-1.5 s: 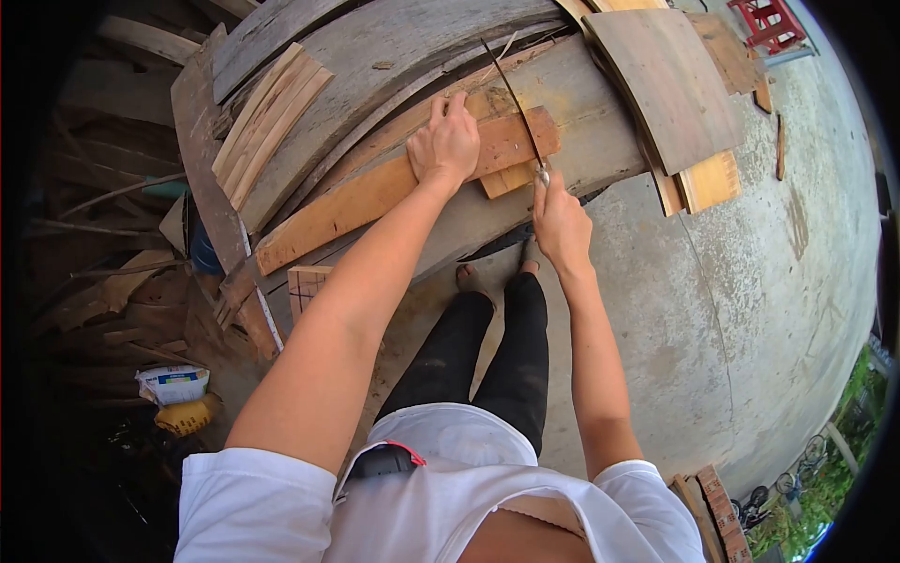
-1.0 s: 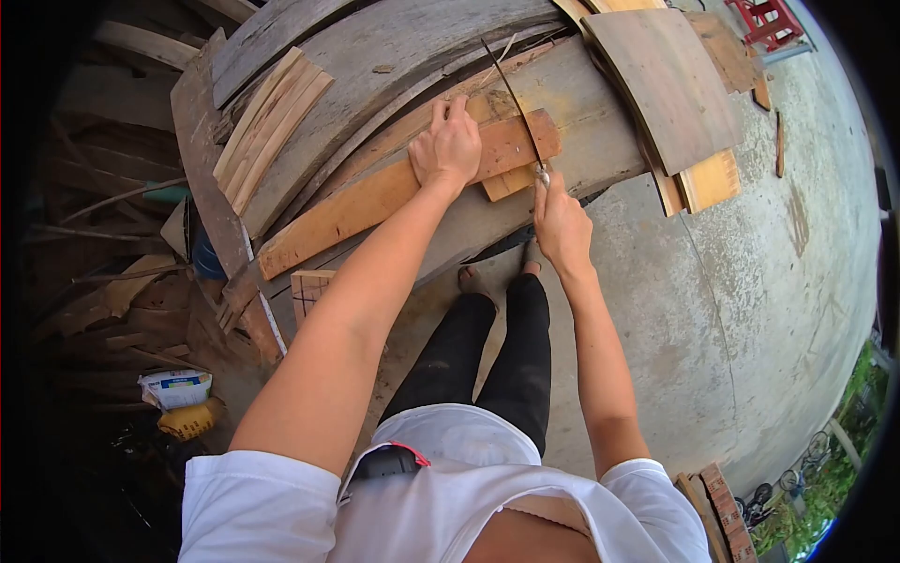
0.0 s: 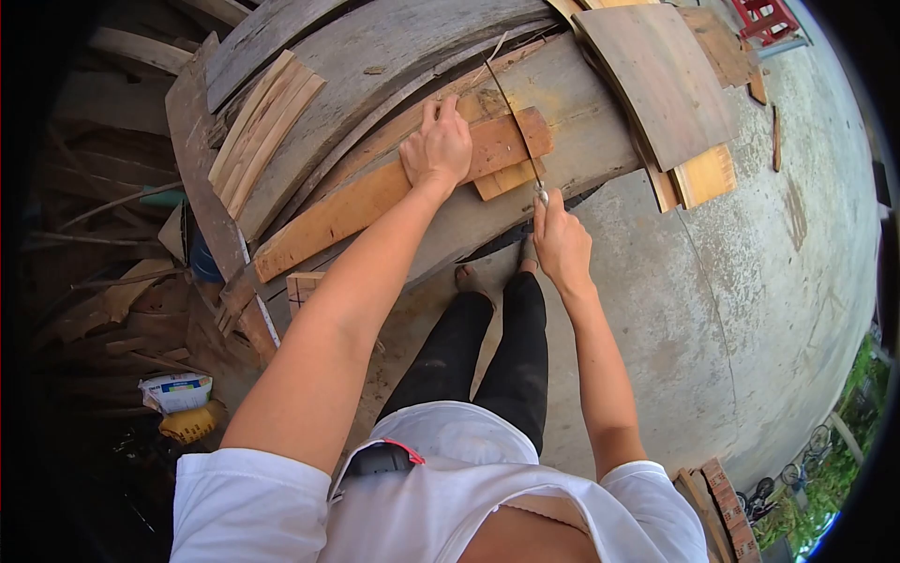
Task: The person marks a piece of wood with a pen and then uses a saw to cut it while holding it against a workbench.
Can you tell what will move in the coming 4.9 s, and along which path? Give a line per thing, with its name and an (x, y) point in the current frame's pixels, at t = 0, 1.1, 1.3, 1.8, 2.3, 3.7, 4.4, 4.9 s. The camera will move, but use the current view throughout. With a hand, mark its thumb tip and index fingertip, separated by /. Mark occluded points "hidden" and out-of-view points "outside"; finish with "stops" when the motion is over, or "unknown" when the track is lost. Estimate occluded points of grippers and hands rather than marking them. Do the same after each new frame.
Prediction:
hand saw with thin blade: (532, 156) (545, 193) (525, 141) (523, 135) (521, 131) (521, 131) (546, 200) (545, 204)
right hand: (539, 207)/(550, 211) (547, 236)/(557, 241) (534, 198)/(546, 203) (534, 193)/(545, 198) (532, 190)/(544, 194) (532, 189)/(544, 195) (546, 241)/(557, 247) (546, 247)/(557, 251)

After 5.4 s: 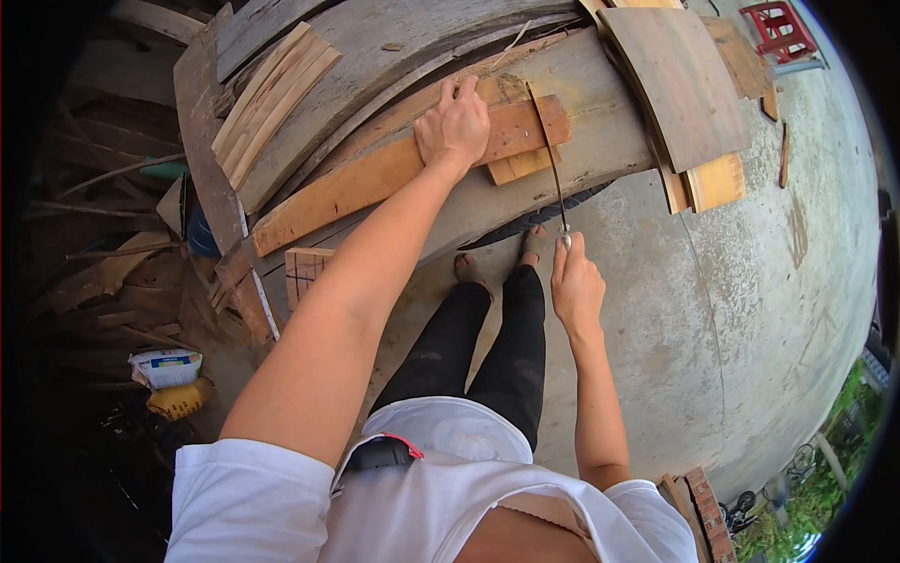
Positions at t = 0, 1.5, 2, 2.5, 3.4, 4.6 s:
hand saw with thin blade: (560, 194) (553, 165) (551, 152) (546, 139) (550, 160) (555, 173)
right hand: (557, 237)/(567, 242) (553, 207)/(563, 212) (551, 199)/(561, 202) (553, 195)/(564, 202) (553, 207)/(562, 212) (556, 218)/(565, 224)

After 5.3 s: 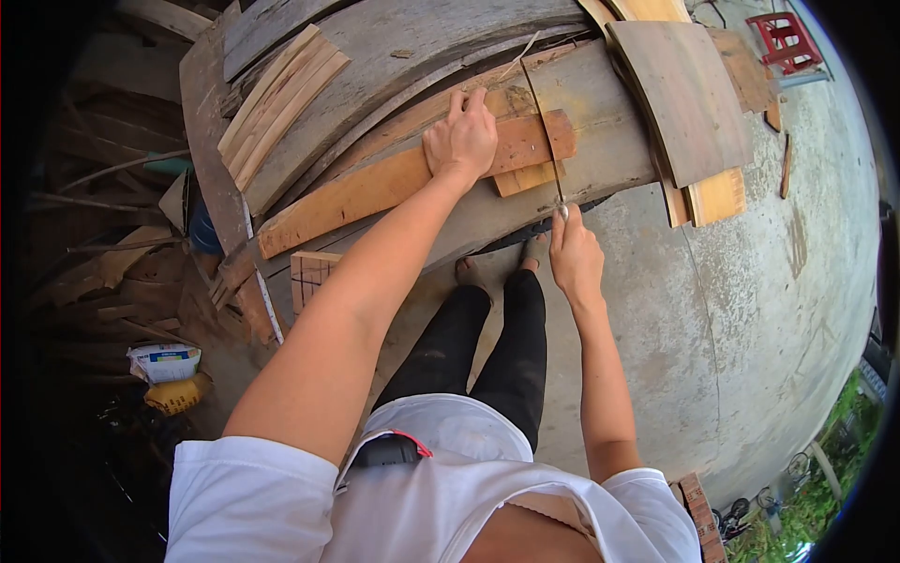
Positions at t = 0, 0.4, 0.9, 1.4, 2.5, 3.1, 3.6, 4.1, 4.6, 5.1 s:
hand saw with thin blade: (555, 167) (565, 202) (564, 197) (565, 201) (550, 145) (555, 162) (553, 156) (551, 153) (556, 163) (554, 164)
right hand: (557, 216)/(565, 223) (563, 242)/(570, 249) (561, 238)/(567, 244) (564, 242)/(570, 247) (553, 195)/(562, 203) (555, 208)/(564, 213) (555, 205)/(564, 210) (554, 203)/(562, 210) (555, 213)/(564, 220) (555, 212)/(563, 218)

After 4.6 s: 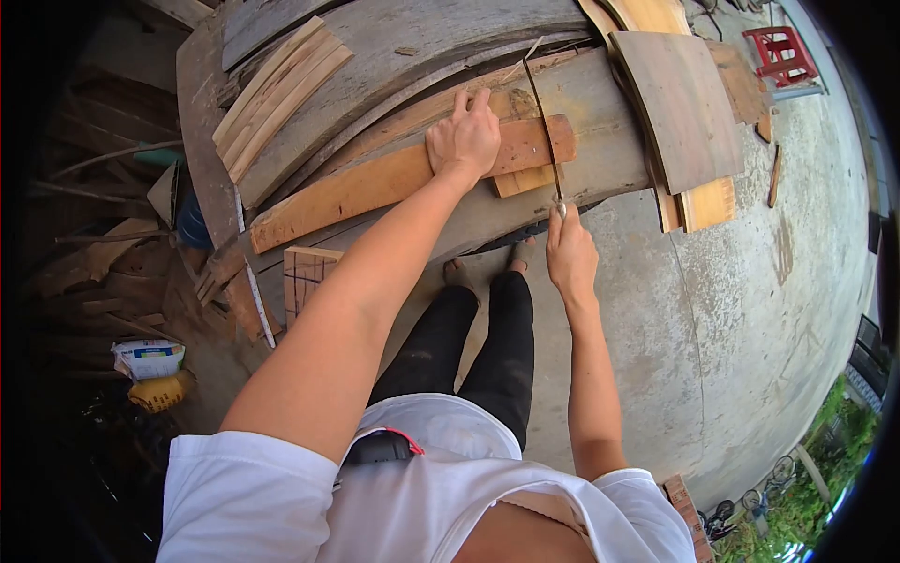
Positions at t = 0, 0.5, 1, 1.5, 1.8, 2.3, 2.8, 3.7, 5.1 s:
hand saw with thin blade: (555, 166) (554, 167) (555, 171) (555, 171) (552, 158) (550, 142) (548, 138) (553, 163) (560, 205)
right hand: (553, 215)/(561, 222) (553, 214)/(561, 221) (554, 219)/(560, 225) (554, 219)/(561, 222) (552, 208)/(558, 213) (551, 199)/(559, 203) (552, 195)/(559, 200) (553, 211)/(560, 217) (556, 243)/(561, 246)

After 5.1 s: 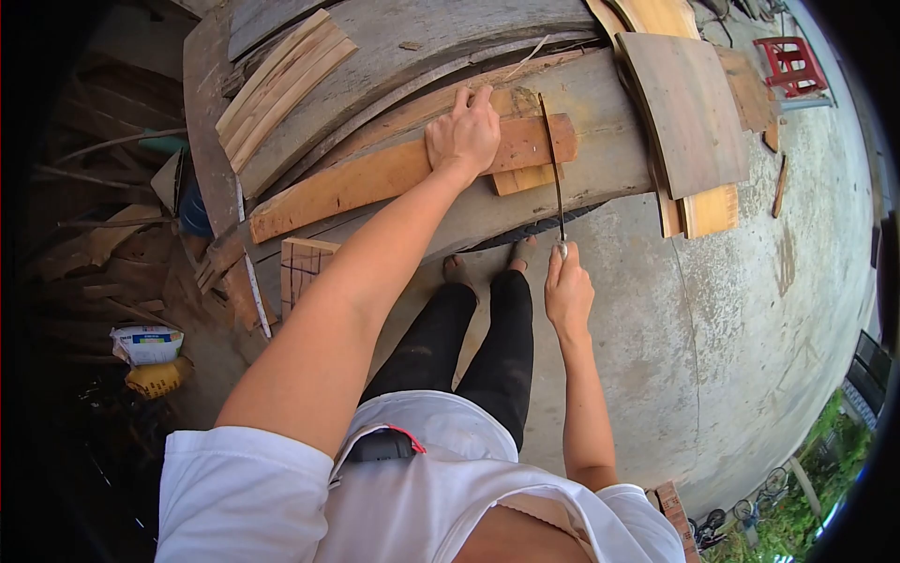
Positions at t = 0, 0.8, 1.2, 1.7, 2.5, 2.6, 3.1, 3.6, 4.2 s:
hand saw with thin blade: (560, 205) (555, 183) (552, 152) (553, 161) (553, 167) (552, 150) (552, 158) (553, 159) (558, 209)
right hand: (554, 244)/(559, 247) (551, 232)/(557, 236) (551, 206)/(556, 213) (551, 208)/(558, 215) (550, 214)/(557, 221) (550, 207)/(557, 214) (550, 211)/(558, 216) (551, 208)/(560, 215) (553, 251)/(559, 256)

